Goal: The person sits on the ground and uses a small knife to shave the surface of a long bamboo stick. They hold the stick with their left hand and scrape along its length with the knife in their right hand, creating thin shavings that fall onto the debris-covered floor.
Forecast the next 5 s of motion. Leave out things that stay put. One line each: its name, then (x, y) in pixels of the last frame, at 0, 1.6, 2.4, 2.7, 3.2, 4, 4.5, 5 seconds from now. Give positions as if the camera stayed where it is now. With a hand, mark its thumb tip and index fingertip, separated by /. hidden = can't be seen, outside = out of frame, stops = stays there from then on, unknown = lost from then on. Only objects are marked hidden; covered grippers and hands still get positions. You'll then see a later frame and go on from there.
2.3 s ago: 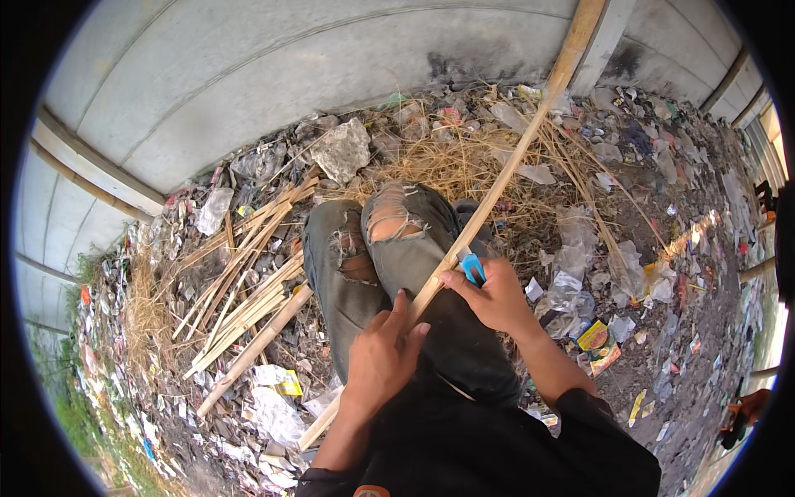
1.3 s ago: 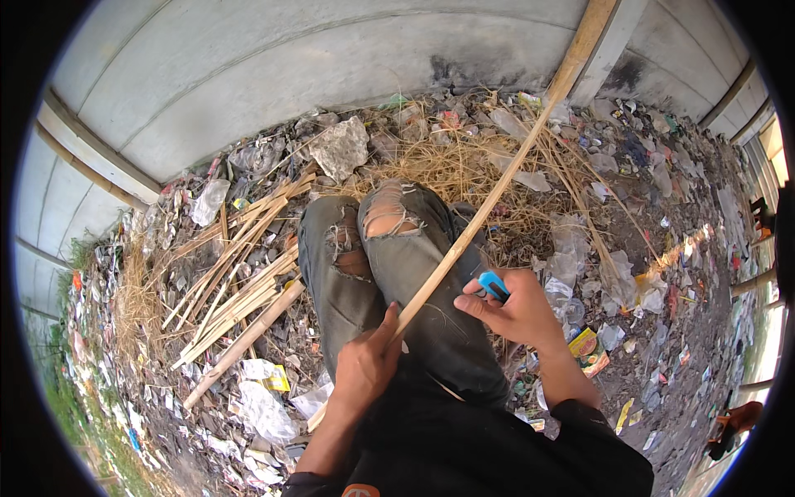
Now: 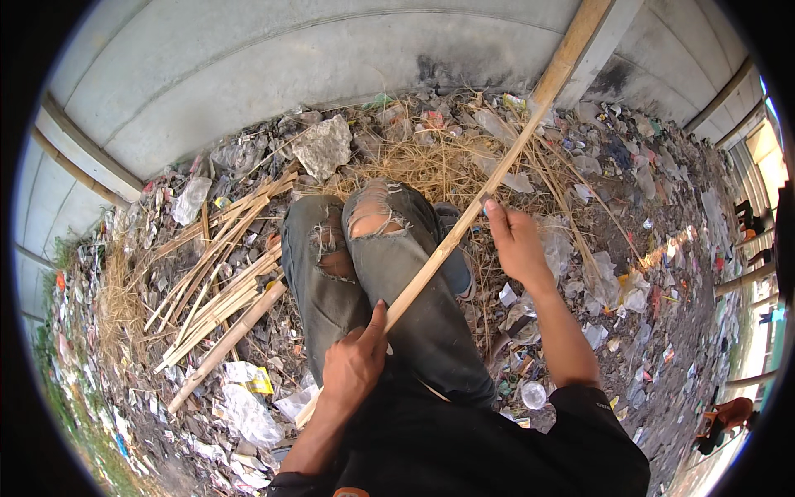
long bamboo stick: (435, 262) (437, 261) (439, 260) (440, 250) (252, 86) (294, 242) (401, 268) (407, 274)
blue utility knife: (488, 204) (461, 296) (440, 291) (430, 298) (416, 228) (517, 206) (444, 282) (417, 290)
left hand: (384, 336)/(383, 301) (385, 343)/(382, 308) (398, 333)/(388, 306) (391, 306)/(398, 332) (247, 164)/(274, 164) (233, 266)/(212, 256) (373, 307)/(368, 294) (383, 309)/(376, 305)
right hand: (487, 205)/(491, 232) (446, 268)/(464, 307) (438, 284)/(444, 303) (431, 291)/(438, 315) (371, 253)/(390, 229) (505, 204)/(495, 189) (439, 296)/(453, 277) (413, 298)/(439, 296)

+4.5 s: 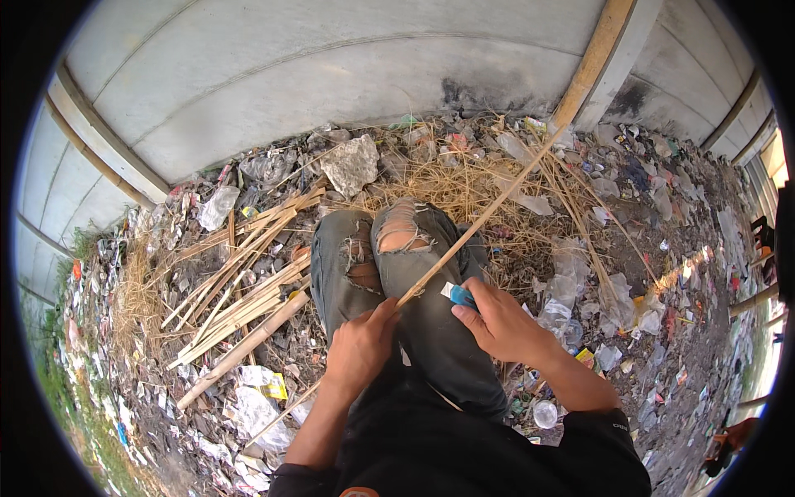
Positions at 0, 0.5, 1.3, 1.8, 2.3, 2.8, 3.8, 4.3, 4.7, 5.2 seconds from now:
long bamboo stick: (422, 282) (428, 288) (391, 329) (431, 292) (422, 302) (401, 312) (422, 294) (389, 292) (373, 212) (338, 152)
blue utility knife: (462, 296) (436, 303) (627, 205) (469, 283) (501, 236) (599, 203) (446, 284) (612, 183) (438, 105) (362, 120)
left hand: (394, 318)/(390, 305) (403, 320)/(397, 316) (328, 379)/(326, 368) (397, 329)/(387, 346) (394, 337)/(379, 350) (338, 363)/(323, 374) (395, 324)/(379, 334) (338, 355)/(332, 368) (354, 287)/(369, 290) (336, 184)/(352, 191)
right hand: (457, 308)/(470, 291) (433, 311)/(457, 310) (622, 196)/(614, 217) (463, 284)/(478, 292) (481, 249)/(492, 260) (590, 194)/(590, 216) (437, 292)/(453, 292) (606, 181)/(598, 209) (389, 119)/(417, 127) (324, 158)/(353, 126)

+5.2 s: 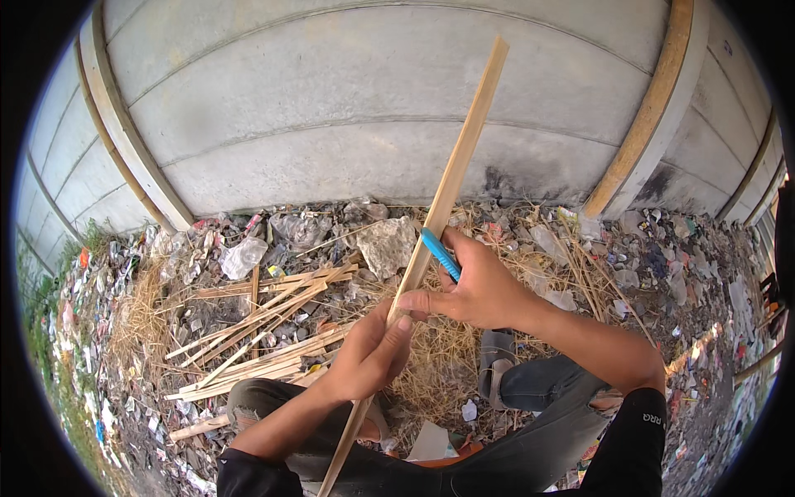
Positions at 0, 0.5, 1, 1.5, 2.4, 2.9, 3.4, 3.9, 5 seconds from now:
long bamboo stick: (410, 283) (427, 299) (442, 318) (456, 337) (472, 315) (442, 300) (455, 334) (439, 298) (454, 331)
blue utility knife: (441, 255) (466, 241) (502, 230) (547, 229) (551, 233) (449, 317) (559, 193) (453, 311) (589, 204)
left hand: (406, 318)/(416, 320) (418, 332)/(419, 340) (425, 356)/(423, 368) (428, 380)/(417, 385) (437, 365)/(434, 378) (438, 325)/(439, 340) (430, 371)/(425, 380) (428, 334)/(426, 349) (426, 372)/(417, 387)
right hand: (403, 300)/(425, 251) (450, 258)/(463, 274) (494, 234)/(504, 257) (540, 230)/(544, 253) (530, 232)/(526, 245) (442, 320)/(462, 330) (551, 193)/(558, 230) (446, 315)/(473, 324) (587, 201)/(582, 223)

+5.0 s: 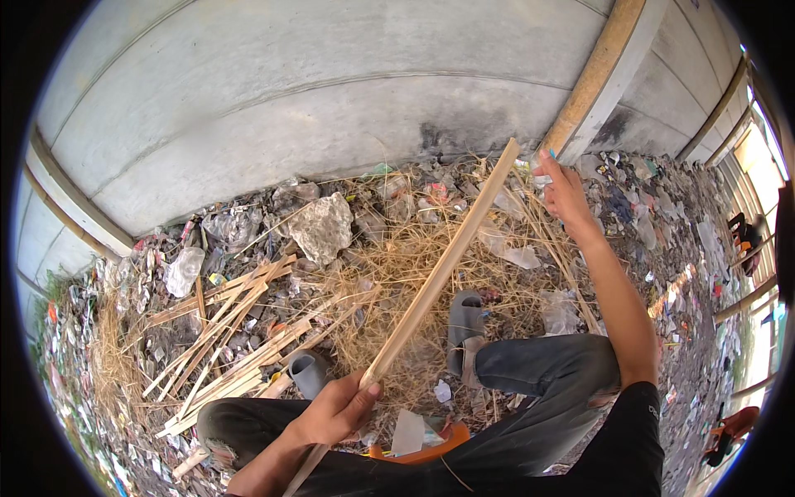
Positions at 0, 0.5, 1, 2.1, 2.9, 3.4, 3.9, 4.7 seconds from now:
long bamboo stick: (402, 332) (423, 320) (381, 300) (390, 313) (377, 305) (385, 319) (419, 341) (392, 324)
blue utility knife: (550, 158) (504, 189) (406, 308) (435, 249) (397, 291) (449, 192) (576, 170) (425, 324)
left hand: (377, 386)/(373, 401) (401, 362)/(406, 388) (377, 334)/(384, 338) (385, 346)/(383, 327) (376, 354)/(378, 318) (376, 369)/(380, 334) (387, 398)/(395, 367) (379, 354)/(391, 332)
right hand: (547, 155)/(542, 181) (466, 204)/(472, 209) (400, 318)/(428, 312) (413, 251)/(420, 256) (393, 299)/(424, 297) (439, 200)/(462, 230) (562, 166)/(566, 192) (418, 341)/(445, 333)

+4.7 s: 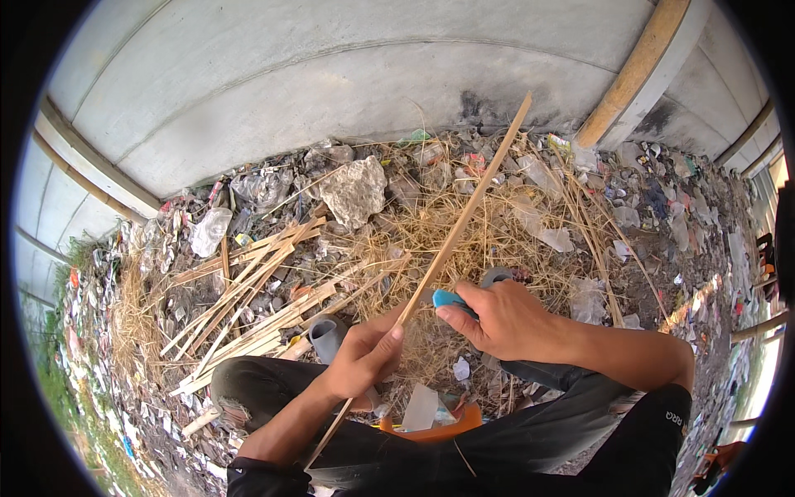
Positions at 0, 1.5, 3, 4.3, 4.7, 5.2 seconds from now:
long bamboo stick: (415, 298) (424, 306) (433, 293) (404, 267) (401, 270) (397, 274)
blue utility knife: (450, 301) (522, 152) (524, 152) (418, 244) (412, 257) (423, 214)
left hand: (399, 329)/(414, 306) (395, 357)/(407, 329) (413, 345)/(419, 311) (397, 319)/(402, 285) (398, 328)/(399, 286) (393, 333)/(399, 287)
right hand: (441, 319)/(469, 311) (517, 161)/(523, 189) (516, 156)/(523, 193) (425, 242)/(442, 257) (419, 251)/(437, 267) (419, 235)/(429, 252)

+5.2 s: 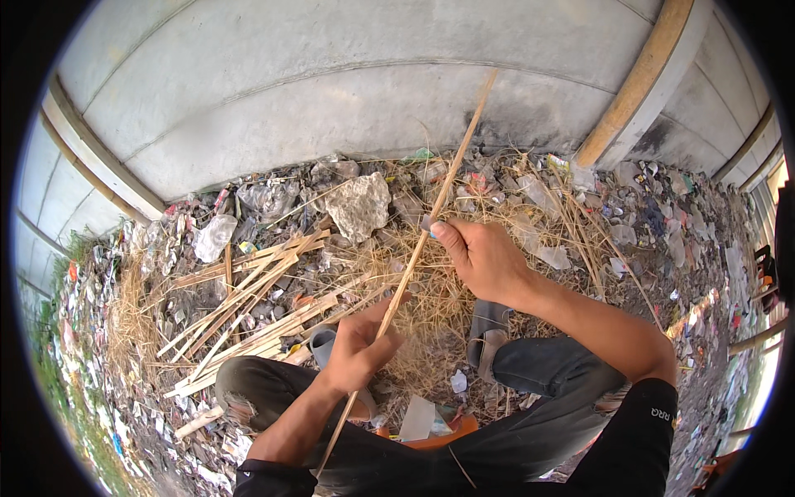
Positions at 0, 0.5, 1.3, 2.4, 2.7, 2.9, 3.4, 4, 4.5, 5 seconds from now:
long bamboo stick: (404, 282) (399, 279) (429, 277) (390, 283) (389, 281) (385, 281) (421, 296) (425, 290) (422, 301) (396, 300)
blue utility knife: (431, 226) (399, 302) (470, 233) (401, 310) (398, 315) (398, 304) (506, 182) (515, 180) (471, 243) (421, 277)
left hand: (398, 338)/(405, 295) (400, 336)/(404, 288) (367, 328)/(344, 277) (390, 319)/(392, 326) (387, 323)/(387, 329) (385, 321)/(383, 320) (401, 344)/(399, 343) (399, 339)/(407, 348) (413, 333)/(426, 340) (396, 323)/(398, 342)
right hand: (427, 245)/(435, 263) (403, 300)/(417, 305) (436, 246)/(441, 250) (402, 316)/(421, 307) (397, 332)/(422, 318) (397, 315)/(421, 307) (503, 183)/(511, 204) (508, 182)/(502, 202) (452, 254)/(463, 254) (416, 285)/(442, 280)

